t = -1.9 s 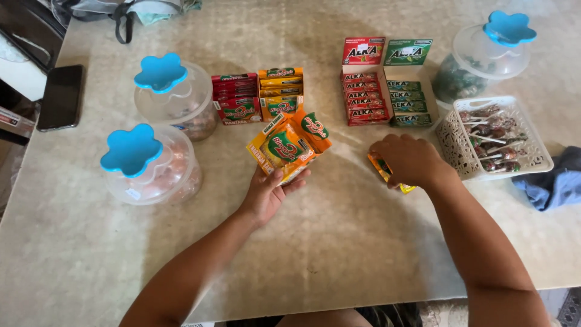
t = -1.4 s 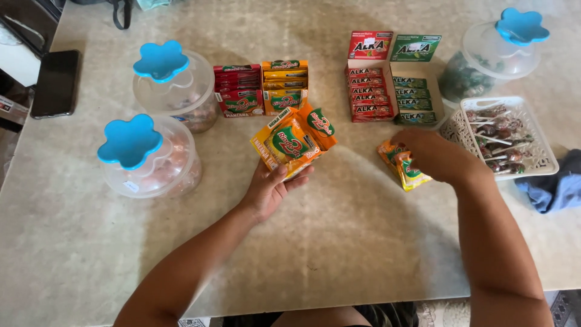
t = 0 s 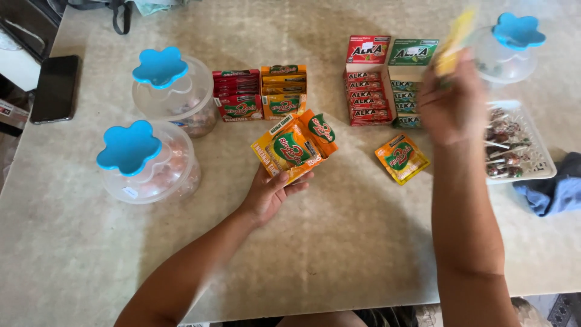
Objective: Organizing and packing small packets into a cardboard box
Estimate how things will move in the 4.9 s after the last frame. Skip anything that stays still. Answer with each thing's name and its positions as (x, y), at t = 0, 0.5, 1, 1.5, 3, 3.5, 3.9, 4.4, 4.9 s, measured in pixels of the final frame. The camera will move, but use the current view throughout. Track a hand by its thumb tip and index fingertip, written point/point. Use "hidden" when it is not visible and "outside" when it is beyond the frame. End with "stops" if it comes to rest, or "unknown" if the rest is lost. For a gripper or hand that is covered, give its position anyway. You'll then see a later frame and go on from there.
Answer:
orange cardboard display box: (293, 145) (291, 150) (290, 144) (289, 142) (292, 154) (288, 152) (319, 157) (318, 163) (350, 121)
orange drink-mix packet: (454, 43) (313, 139) (289, 146) (285, 142) hidden hidden hidden hidden hidden
orange drink-mix packet: (401, 158) (401, 158) (401, 158) (392, 166) (276, 167) hidden hidden hidden hidden
left hand: (287, 174)/(293, 154) (290, 174)/(286, 151) (286, 170)/(284, 149) (283, 165)/(282, 150) (306, 181)/(287, 144) (301, 188)/(285, 152) (301, 190)/(256, 138) (306, 191)/(280, 144) (306, 189)/(283, 144)
right hand: (463, 55)/(456, 45) (300, 152)/(318, 96) (369, 126)/(352, 109) (388, 179)/(385, 132) (320, 159)/(305, 140) (316, 192)/(323, 136) (322, 188)/(325, 145) (328, 192)/(322, 143) (360, 146)/(367, 106)

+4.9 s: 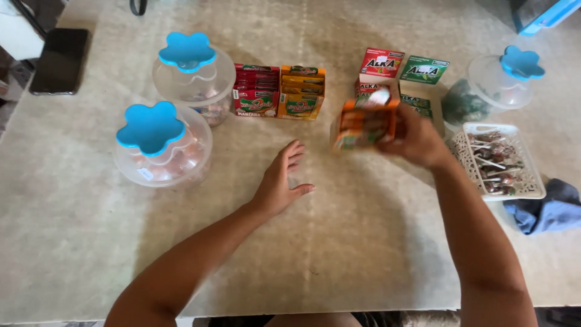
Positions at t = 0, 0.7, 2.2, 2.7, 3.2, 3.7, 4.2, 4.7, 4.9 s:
orange cardboard display box: (365, 124) (345, 90) stops
yellow-orange cardboard display box: (301, 93) (301, 93) (306, 147) (306, 150) (287, 138) (300, 151) (299, 146) (302, 145) (301, 152)
yellow drink-mix packet: hidden hidden hidden (316, 160) (355, 148) (347, 154) stops
yellow drink-mix packet: hidden hidden hidden hidden (303, 135) (327, 157) (383, 118) (388, 150) (388, 150)
left hand: (315, 187)/(296, 141) (309, 180)/(296, 141) (316, 190)/(311, 152) (320, 183)/(315, 152) (300, 162)/(290, 143) (315, 189)/(310, 155) (310, 180)/(304, 150) (311, 181)/(306, 150) (314, 194)/(312, 161)
right hand: (371, 150)/(380, 113) (351, 116)/(360, 79) (325, 119)/(320, 111) (315, 165)/(324, 144) (359, 143)/(353, 135) (315, 170)/(320, 133) (372, 121)/(371, 110) (356, 136)/(351, 125) (314, 169)/(324, 134)

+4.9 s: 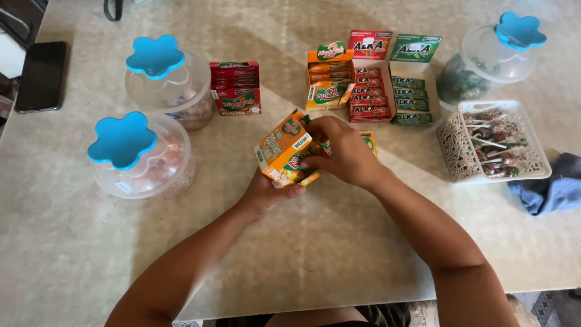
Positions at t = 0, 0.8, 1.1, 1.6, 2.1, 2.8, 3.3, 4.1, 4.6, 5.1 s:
yellow-orange cardboard display box: (287, 151) (284, 140) (289, 145) (291, 151) (291, 149) (278, 139) (291, 153) (283, 142) (289, 154) (293, 152)
yellow drink-mix packet: (298, 162) (381, 154) (382, 156) (385, 160) stops
yellow drink-mix packet: hidden (289, 148) (295, 157) (300, 164) (312, 131) (327, 154) (324, 152) (315, 145) stops
yellow drink-mix packet: hidden hidden hidden hidden hidden (281, 145) (303, 159) (343, 150) (344, 152) (345, 155)
yellow drink-mix packet: hidden hidden hidden hidden hidden hidden hidden (286, 149) (300, 163) (345, 119)
left hand: (304, 192)/(301, 158) (297, 175)/(290, 141) (300, 183)/(295, 149) (305, 193)/(299, 156) (303, 187)/(298, 152) (293, 168)/(278, 140) (308, 192)/(300, 151) (297, 175)/(284, 143) (307, 194)/(299, 152) (306, 192)/(299, 149)
right hand: (303, 167)/(310, 130) (383, 141)/(385, 133) (336, 142)/(331, 123) (313, 147)/(315, 133) (325, 128)/(328, 123) (332, 144)/(333, 129) (306, 153)/(313, 130) (345, 140)/(346, 132) (302, 164)/(309, 127) (361, 113)/(362, 108)

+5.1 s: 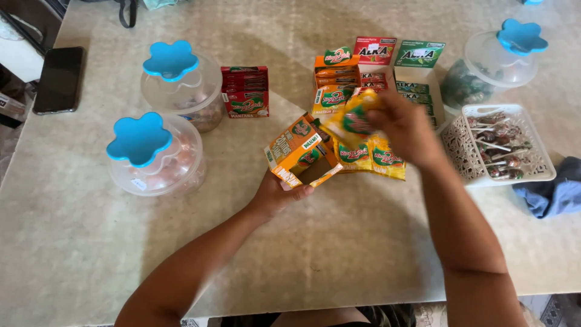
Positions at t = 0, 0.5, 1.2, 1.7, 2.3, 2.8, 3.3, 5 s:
yellow-orange cardboard display box: (302, 153) (302, 151) (304, 156) (279, 140) (276, 142) (294, 155) (289, 145) (297, 150)
yellow drink-mix packet: (356, 118) (390, 158) stops
yellow drink-mix packet: (309, 156) (311, 155) (324, 139) (337, 133) (327, 157) stops
yellow drink-mix packet: hidden hidden hidden (285, 140) (281, 140) (322, 152) (358, 136) (348, 149)
left hand: (315, 192)/(307, 150) (313, 191)/(306, 151) (314, 196)/(306, 153) (297, 168)/(270, 137) (294, 165)/(275, 136) (311, 192)/(299, 150) (303, 177)/(294, 144) (247, 182)/(300, 150)
right hand: (369, 115)/(369, 110) (383, 143)/(386, 131) (329, 150)/(333, 142) (347, 134)/(349, 126) (328, 155)/(324, 134) (313, 164)/(315, 140) (374, 123)/(366, 119) (557, 219)/(567, 196)

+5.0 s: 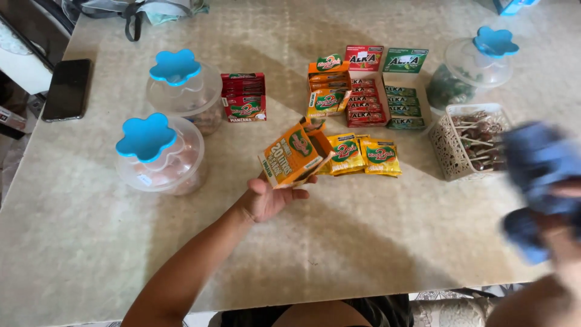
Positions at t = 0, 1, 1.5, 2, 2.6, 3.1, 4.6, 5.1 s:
yellow-orange cardboard display box: (296, 154) (299, 200) (287, 146) (290, 147) (288, 154) stops
blue cloth: (540, 186) (345, 227) hidden hidden (542, 190) stops
yellow drink-mix packet: (345, 153) (345, 153) (345, 153) (345, 153) (344, 149) (362, 127) (337, 122) (327, 135)
left hand: (249, 185)/(298, 155) (279, 215)/(304, 172) (247, 149)/(286, 142) (266, 171)/(295, 147) (251, 146)/(284, 143) (256, 153)/(284, 147) (274, 156)/(290, 147) (270, 154)/(292, 147)
right hand: (540, 212)/(547, 190) (340, 236)/(335, 221) unknown

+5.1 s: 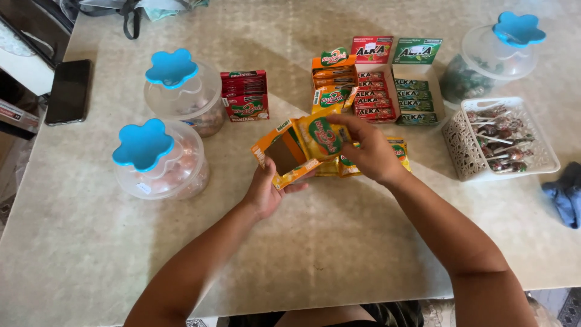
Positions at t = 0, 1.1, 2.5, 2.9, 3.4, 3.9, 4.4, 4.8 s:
yellow-orange cardboard display box: (289, 154) (268, 143) (288, 153) (291, 150) stops
yellow drink-mix packet: (352, 157) (352, 157) hidden hidden (354, 153) (350, 134) (388, 82) (385, 86)
yellow drink-mix packet: hidden (327, 119) (322, 126) (299, 146) (294, 148) stops
yellow drink-mix packet: (324, 134) (272, 139) (289, 149) hidden hidden hidden hidden hidden
left hand: (267, 155)/(291, 146) (242, 151)/(274, 143) (273, 158)/(284, 142) (281, 158)/(281, 144) stops
right hand: (347, 147)/(329, 116) (343, 122)/(344, 119) (330, 143)/(343, 108) (327, 142)/(319, 129) (354, 171)/(353, 134) (362, 124)/(359, 121) (403, 85)/(388, 81) (384, 89)/(382, 82)

